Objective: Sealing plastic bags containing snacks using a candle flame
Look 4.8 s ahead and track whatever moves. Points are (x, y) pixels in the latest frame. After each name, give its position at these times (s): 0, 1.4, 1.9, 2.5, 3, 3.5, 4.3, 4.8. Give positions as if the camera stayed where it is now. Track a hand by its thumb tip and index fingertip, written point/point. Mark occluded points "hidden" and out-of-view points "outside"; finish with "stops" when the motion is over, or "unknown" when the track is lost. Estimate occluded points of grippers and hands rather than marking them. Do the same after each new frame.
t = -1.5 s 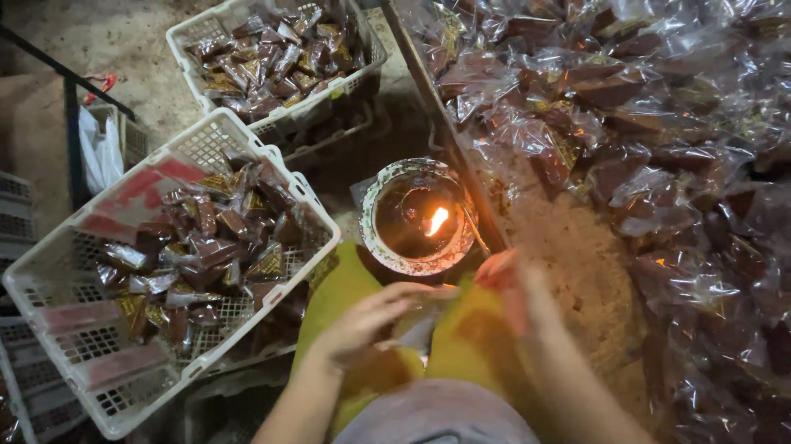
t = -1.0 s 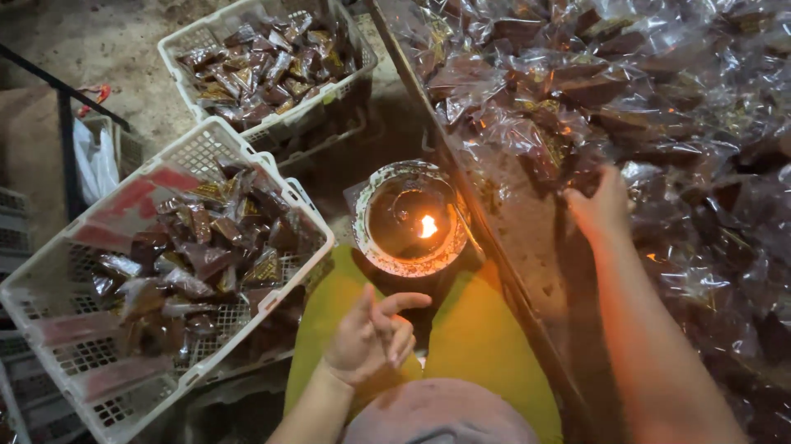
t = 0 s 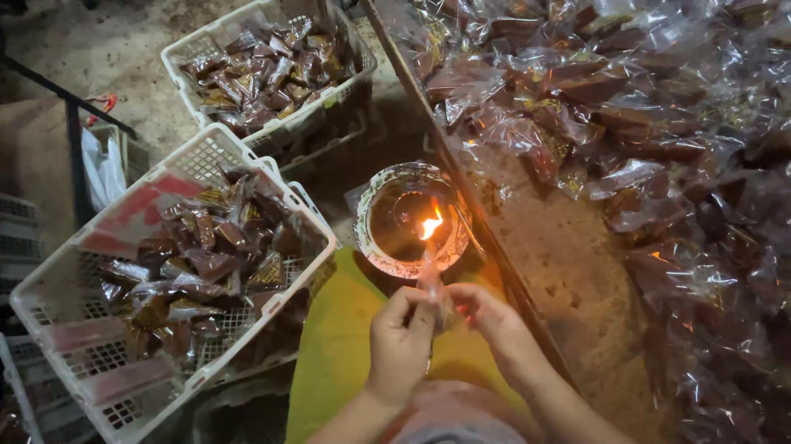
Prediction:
brown snack in clear bag: (431, 296) (447, 326) (415, 304) (425, 292) (431, 317) (188, 249) stops
brown snack in clear bag: (637, 197) (637, 197) (637, 197) (637, 197) (637, 197) (626, 176) (466, 305) (433, 315)
left hand: (430, 298)/(434, 319) (457, 346)/(466, 314) (380, 270)/(401, 293) (459, 325)/(440, 302) (415, 334)/(429, 281) (307, 298)/(310, 282) (469, 330)/(461, 292) (402, 304)/(391, 306)
right hand: (481, 310)/(441, 297) (474, 309)/(475, 325) (451, 322)/(452, 295) (446, 295)/(434, 273) (474, 270)/(468, 285) (634, 174)/(629, 168) (464, 354)/(458, 321) (519, 298)/(506, 316)

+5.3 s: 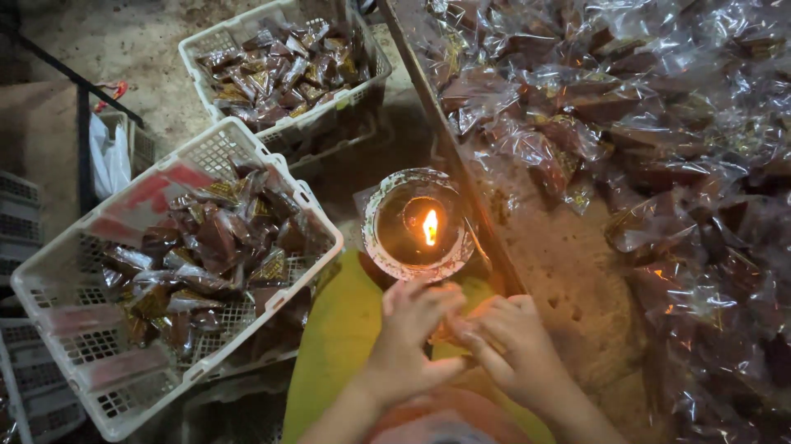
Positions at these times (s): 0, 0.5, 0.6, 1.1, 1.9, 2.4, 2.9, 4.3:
brown snack in clear bag: (452, 328) (446, 294) (446, 287) (450, 314) hidden hidden hidden hidden
brown snack in clear bag: hidden hidden hidden hidden (574, 291) (484, 314) (445, 315) (458, 318)
left hand: (476, 361)/(466, 304) (454, 335)/(457, 319) (456, 315)/(451, 312) (425, 308)/(441, 290) (435, 308)/(427, 274) (463, 315)/(466, 313) (432, 284)/(428, 277) (429, 335)/(442, 281)
right hand: (461, 335)/(457, 340) (447, 293)/(448, 315) (450, 268)/(446, 277) (439, 298)/(464, 324) (615, 288)/(605, 282) (527, 289)/(548, 265) (467, 320)/(472, 339) (447, 291)/(467, 300)

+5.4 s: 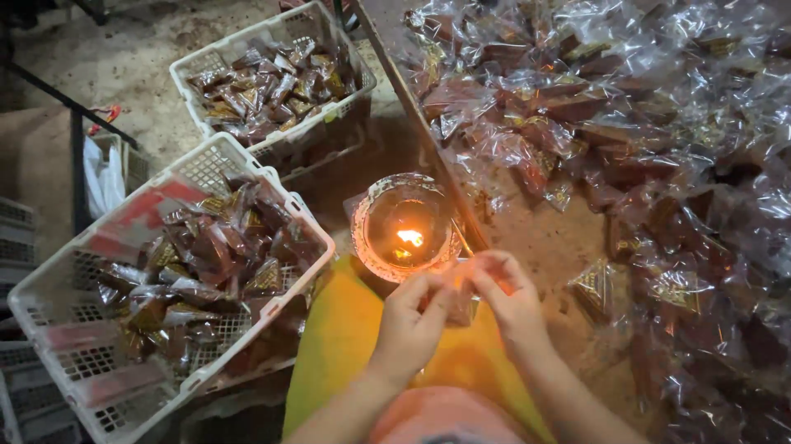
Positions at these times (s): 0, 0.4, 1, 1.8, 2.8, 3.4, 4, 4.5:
brown snack in clear bag: (460, 296) (449, 312) (466, 304) (442, 315) (443, 302) (241, 228) hidden hidden
brown snack in clear bag with gold label: (598, 292) (598, 292) (598, 292) (598, 292) (598, 292) (607, 288) (487, 340) (425, 314)
left hand: (450, 290)/(456, 301) (437, 295)/(434, 309) (434, 300)/(426, 317) (442, 330)/(448, 325) (420, 316)/(463, 338) (310, 275)/(355, 267) (463, 335)/(463, 335) (407, 319)/(401, 324)
right hand: (476, 273)/(479, 263) (427, 356)/(436, 337) (528, 267)/(539, 259) (499, 278)/(483, 292) (435, 286)/(446, 296) (593, 309)/(626, 293) (536, 302)/(530, 322) (459, 321)/(457, 325)

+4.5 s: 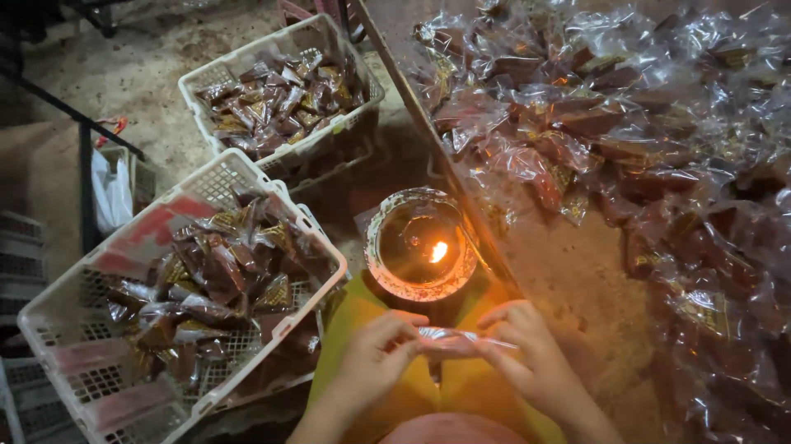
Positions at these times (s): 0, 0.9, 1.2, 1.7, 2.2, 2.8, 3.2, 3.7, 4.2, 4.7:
brown snack in clear bag with gold label: (450, 344) (406, 310) (442, 274) (427, 342) (233, 343) hidden hidden hidden hidden hidden
bunch of bagged snacks: hidden hidden hidden hidden (768, 308) (651, 286) (671, 275) stops
brown snack in clear bag: hidden hidden hidden hidden hidden hidden (593, 330) (477, 339) (598, 393) (459, 315)
left hand: (425, 342)/(419, 347) (397, 295)/(404, 296) (357, 294)/(363, 287) (423, 328)/(434, 316) (281, 292)/(321, 292) (442, 376)/(433, 375) (442, 386)/(436, 385) (448, 345)/(453, 336) (455, 377)/(458, 359) (460, 343)/(468, 333)
right hand: (479, 344)/(477, 348) (416, 335)/(415, 319) (452, 285)/(451, 279) (437, 363)/(433, 357) (723, 300)/(732, 304) (588, 302)/(591, 282) (587, 353)/(595, 355) (468, 411)/(451, 391) (588, 359)/(576, 366) (462, 310)/(466, 313)

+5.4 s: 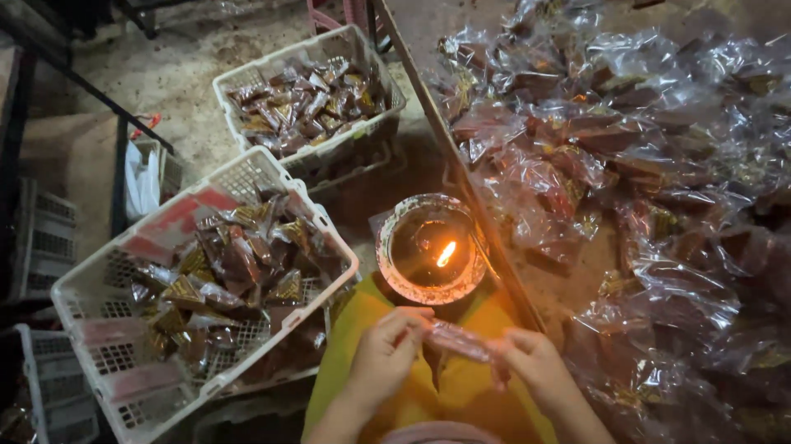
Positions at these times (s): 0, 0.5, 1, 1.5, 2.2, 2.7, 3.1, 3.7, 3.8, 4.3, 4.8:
brown snack in clear bag: (460, 343) (449, 330) (447, 312) (246, 255) hidden hidden hidden hidden hidden hidden hidden
brown snack in clear bag: (544, 242) (544, 242) (544, 242) (552, 246) (475, 335) (464, 330) (450, 327) (454, 308) (458, 310) (326, 282) (251, 244)
left hand: (429, 333)/(434, 335) (457, 347)/(456, 337) (440, 335)/(432, 305) (329, 284)/(320, 274) (450, 352)/(439, 355) (440, 337)/(442, 334) (457, 344)/(451, 338) (456, 315)/(463, 337) (460, 333)/(458, 334) (347, 300)/(335, 281) (472, 345)/(479, 328)
right hand: (489, 344)/(503, 370) (458, 311)/(452, 312) (447, 303)/(453, 291) (543, 259)/(550, 255) (532, 308)/(547, 314) (486, 327)/(501, 338) (457, 317)/(453, 312) (447, 281)/(469, 282) (457, 288)/(473, 289) (579, 322)/(587, 326) (593, 350)/(588, 346)

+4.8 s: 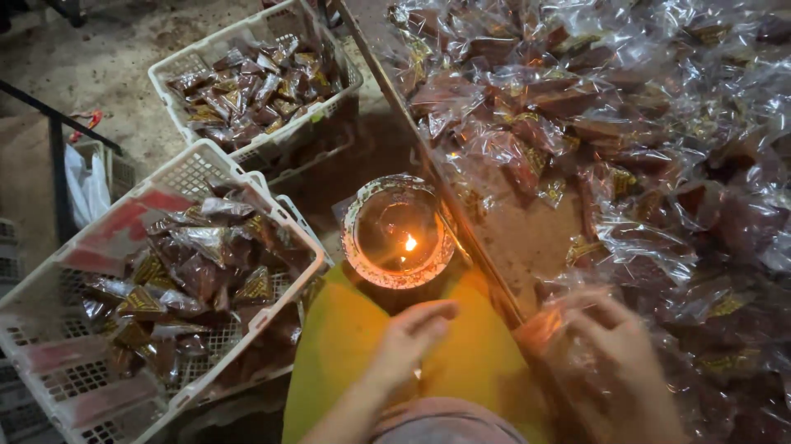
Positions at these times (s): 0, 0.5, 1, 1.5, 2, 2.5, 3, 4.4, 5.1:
brown snack in clear bag: (550, 331) (471, 340) (455, 318) (405, 297) (406, 281) (221, 248) (197, 277) stops
brown snack in clear bag: hidden hidden hidden hidden hidden (566, 295) (482, 333) (407, 328) (439, 320)
left hand: (444, 324)/(450, 306) (462, 332)/(450, 327) (452, 343)/(449, 330) (419, 316)/(425, 295) (398, 314)/(389, 265) (233, 294)/(236, 284) (466, 321)/(483, 309) (374, 305)/(408, 290) (417, 311)/(426, 296)
right hand: (562, 317)/(556, 314) (484, 331)/(488, 296) (497, 259)/(504, 266) (413, 287)/(410, 290) (415, 281)/(431, 271) (560, 299)/(577, 281) (525, 314)/(522, 313) (437, 395)/(432, 357) outside/(419, 356)

